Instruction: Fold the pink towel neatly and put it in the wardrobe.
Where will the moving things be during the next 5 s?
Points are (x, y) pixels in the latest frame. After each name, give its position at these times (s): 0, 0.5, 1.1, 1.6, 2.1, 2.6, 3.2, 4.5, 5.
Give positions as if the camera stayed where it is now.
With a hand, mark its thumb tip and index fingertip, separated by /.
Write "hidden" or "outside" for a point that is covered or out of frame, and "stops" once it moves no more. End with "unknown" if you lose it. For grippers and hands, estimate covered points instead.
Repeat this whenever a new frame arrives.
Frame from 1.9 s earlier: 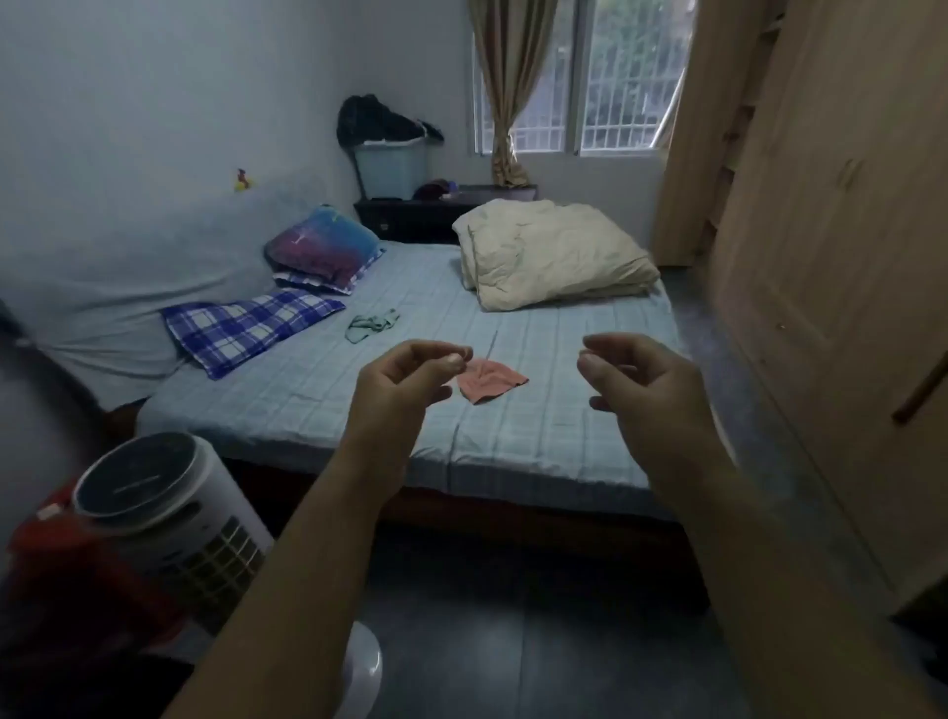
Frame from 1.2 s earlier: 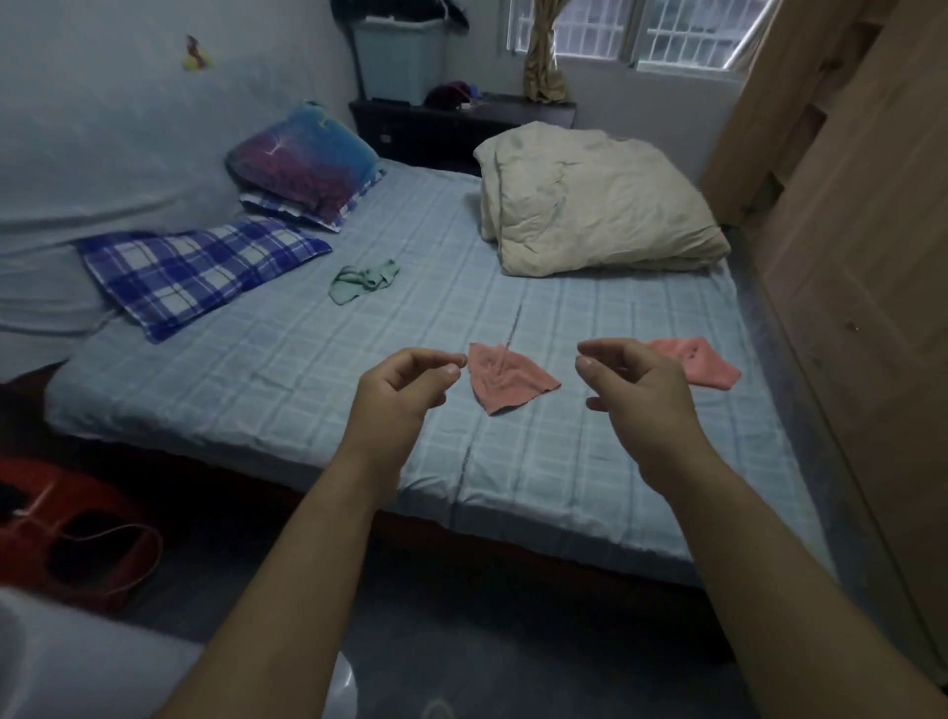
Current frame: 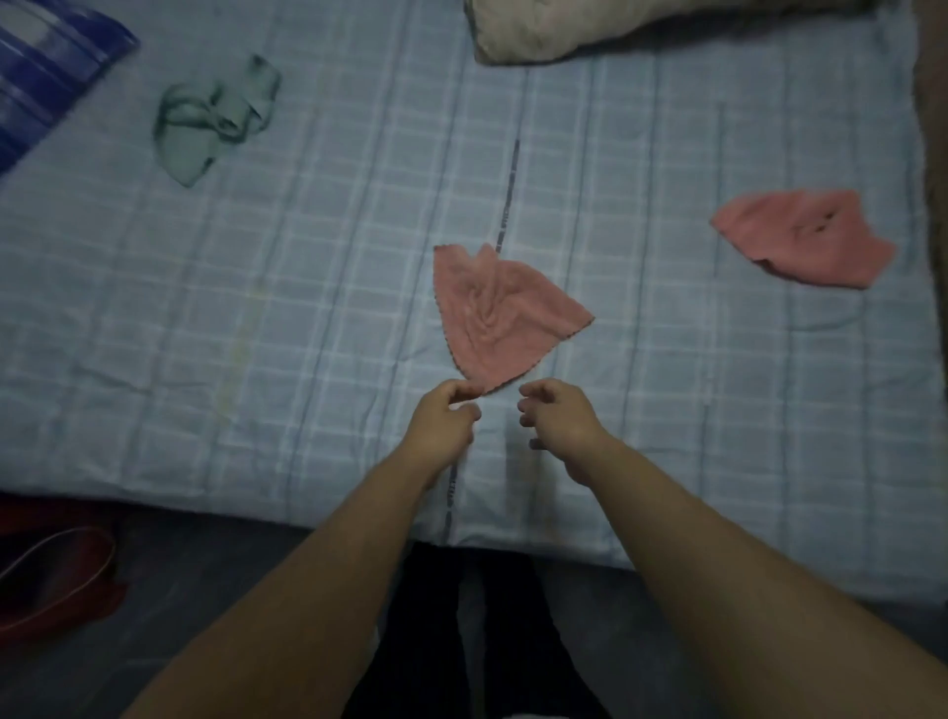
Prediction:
pink square towel: (499, 314) (499, 314) (479, 296) (484, 311) (499, 293) (536, 218) (483, 207) (470, 317) (470, 329)
left hand: (472, 407)/(484, 390) (457, 381)/(463, 358) (478, 336)/(463, 300) (478, 253)/(482, 217) (485, 133)/(493, 134) (416, 42)/(423, 35) (363, 107)/(363, 100) (380, 378)/(379, 373) (370, 409)/(373, 414)
right hand: (530, 403)/(522, 392) (499, 393)/(500, 369) (496, 330)/(487, 315) (483, 217)/(489, 228) (495, 143)/(519, 163) (626, 194)/(629, 196) (613, 134)/(597, 136) (525, 404)/(519, 392) (527, 432)/(522, 434)

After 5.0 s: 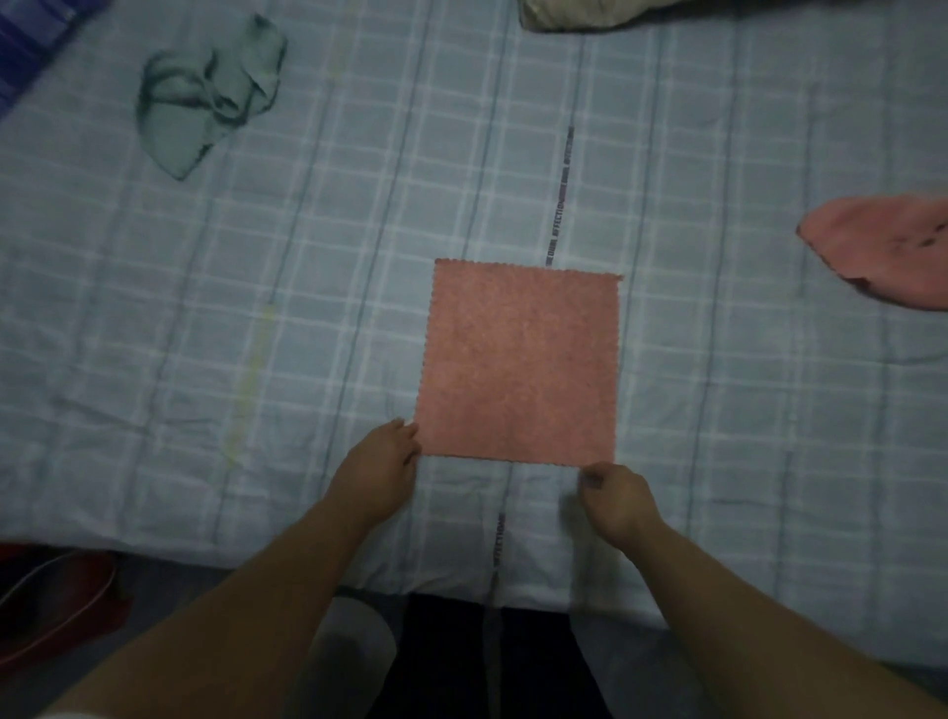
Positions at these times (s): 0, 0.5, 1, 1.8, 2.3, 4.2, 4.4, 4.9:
pink square towel: (520, 362) (519, 359) (519, 359) (519, 359) (519, 359) (560, 359) (567, 363) (573, 366)
left hand: (407, 460)/(410, 465) (490, 422)/(487, 419) (444, 416)/(435, 412) (474, 382)/(461, 288) (494, 373)/(491, 281) (531, 243)/(523, 250) (562, 263)/(569, 257) (606, 268)/(602, 270)
right hand: (590, 488)/(581, 488) (521, 420)/(526, 418) (573, 412)/(587, 410) (547, 362)/(572, 279) (530, 369)/(544, 289) (510, 421)/(505, 437) (557, 433)/(560, 441) (602, 447)/(598, 460)

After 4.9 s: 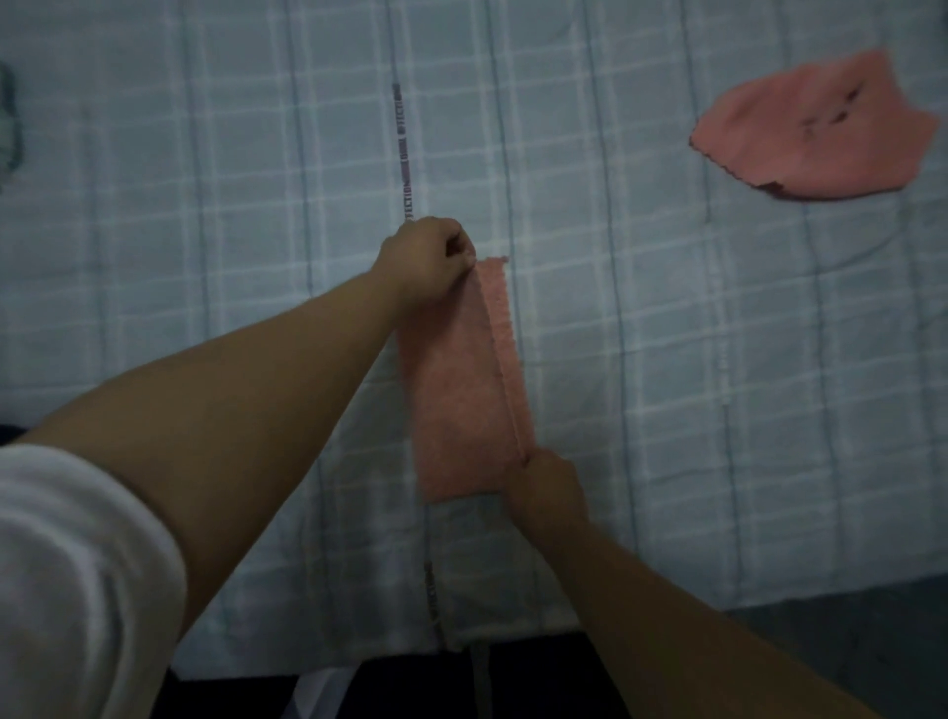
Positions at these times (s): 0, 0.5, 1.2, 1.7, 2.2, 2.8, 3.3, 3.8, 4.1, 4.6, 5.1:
pink square towel: (464, 378) (469, 379) (463, 377) (463, 377) (463, 377) (463, 377) (466, 377) (459, 373) (454, 340) (455, 330) (454, 317)
left hand: (467, 257)/(466, 258) (504, 255)/(498, 254) (441, 328)/(421, 317) (451, 378)/(416, 288) (455, 459)/(425, 351) (449, 481)/(401, 414) (433, 466)/(419, 457) (413, 442)/(426, 433) (404, 407)/(409, 385) (399, 331)/(401, 343) (396, 294)/(390, 302)
right hand: (515, 463)/(519, 473) (530, 460)/(537, 479) (481, 348)/(489, 337) (470, 340)/(477, 291) (485, 453)/(479, 419) (495, 472)/(508, 443) (523, 449)/(540, 449) (521, 424)/(514, 427) (523, 385)/(495, 364) (492, 312)/(493, 325) (493, 265)/(501, 280)

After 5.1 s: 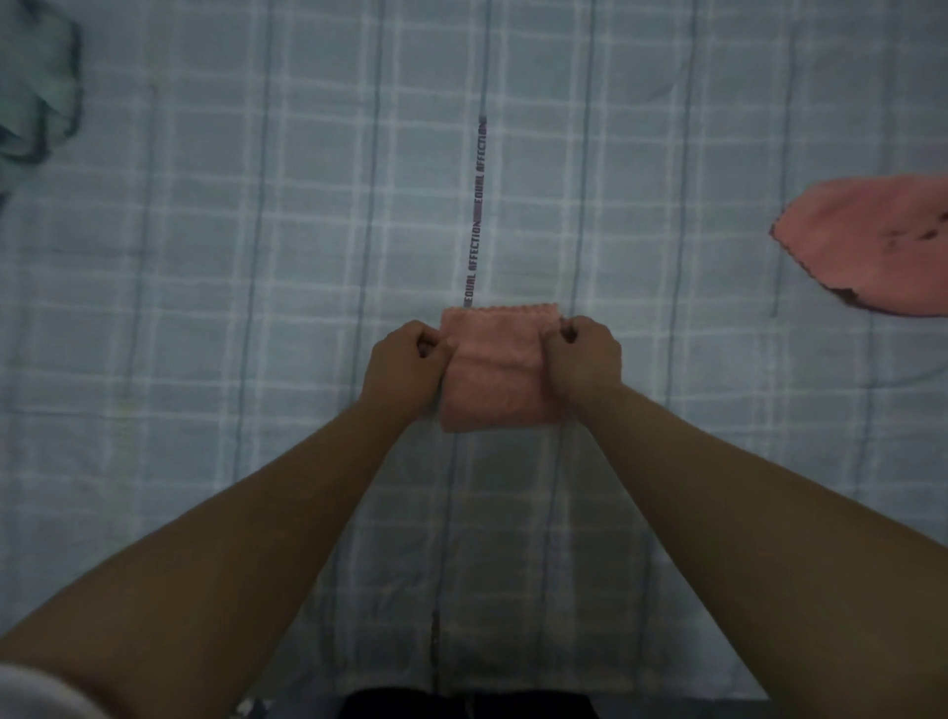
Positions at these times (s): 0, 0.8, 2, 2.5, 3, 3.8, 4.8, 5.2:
pink square towel: (501, 368) (501, 368) (641, 419) outside hidden hidden hidden hidden
left hand: (449, 340)/(441, 346) (477, 387)/(450, 343) (606, 424)/(554, 368) unknown
right hand: (553, 329)/(556, 342) (530, 355)/(569, 345) (764, 513)/(707, 425) unknown

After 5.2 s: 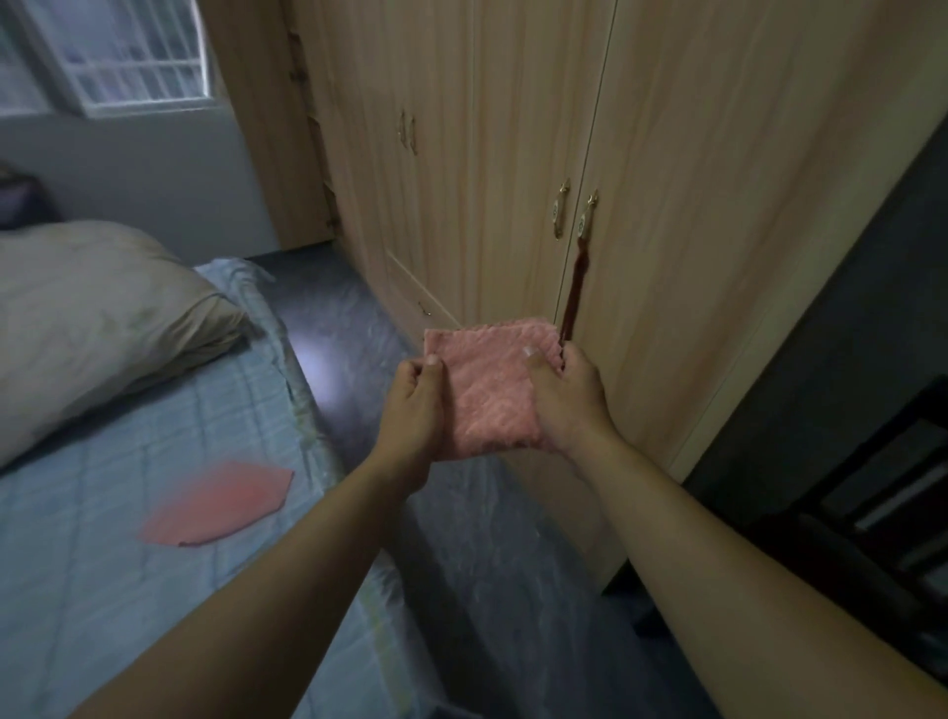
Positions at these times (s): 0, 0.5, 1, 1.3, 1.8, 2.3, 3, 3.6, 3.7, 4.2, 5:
pink square towel: (490, 388) (491, 321) (417, 241) (387, 215) (354, 166) (304, 149) (272, 120) (264, 101) (261, 102) (237, 88) (247, 91)
left hand: (430, 354)/(445, 375) (431, 296)/(440, 310) (367, 229)/(374, 241) (343, 204)/(350, 210) (317, 155)/(321, 163) (270, 138)/(275, 146) (241, 109)/(245, 116) (237, 91)/(244, 98) (235, 92)/(241, 99) (214, 78)/(220, 85) (230, 83)/(234, 90)
right hand: (530, 345)/(526, 351) (518, 283)/(520, 293) (439, 212)/(441, 206) (407, 191)/(406, 182) (370, 144)/(367, 138) (318, 132)/(315, 125) (285, 108)/(284, 105) (275, 90)/(275, 88) (272, 92)/(272, 90) (248, 78)/(251, 78) (257, 83)/(261, 86)

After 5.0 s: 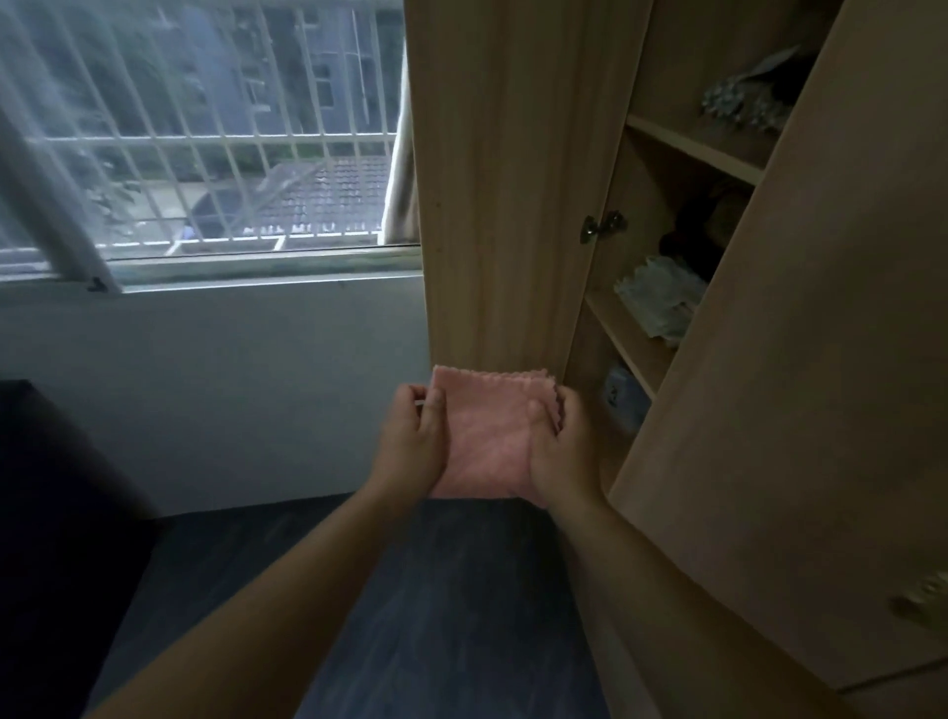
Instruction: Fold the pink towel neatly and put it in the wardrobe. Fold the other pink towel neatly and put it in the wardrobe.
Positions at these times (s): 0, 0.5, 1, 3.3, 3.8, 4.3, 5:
pink square towel: (487, 434) (484, 394) (509, 393) hidden (589, 423) stops
left hand: (434, 384)/(440, 400) (436, 327)/(438, 340) (473, 320)/(475, 322) unknown
right hand: (534, 397)/(541, 386) (501, 345)/(519, 340) (520, 353)/(545, 344) unknown

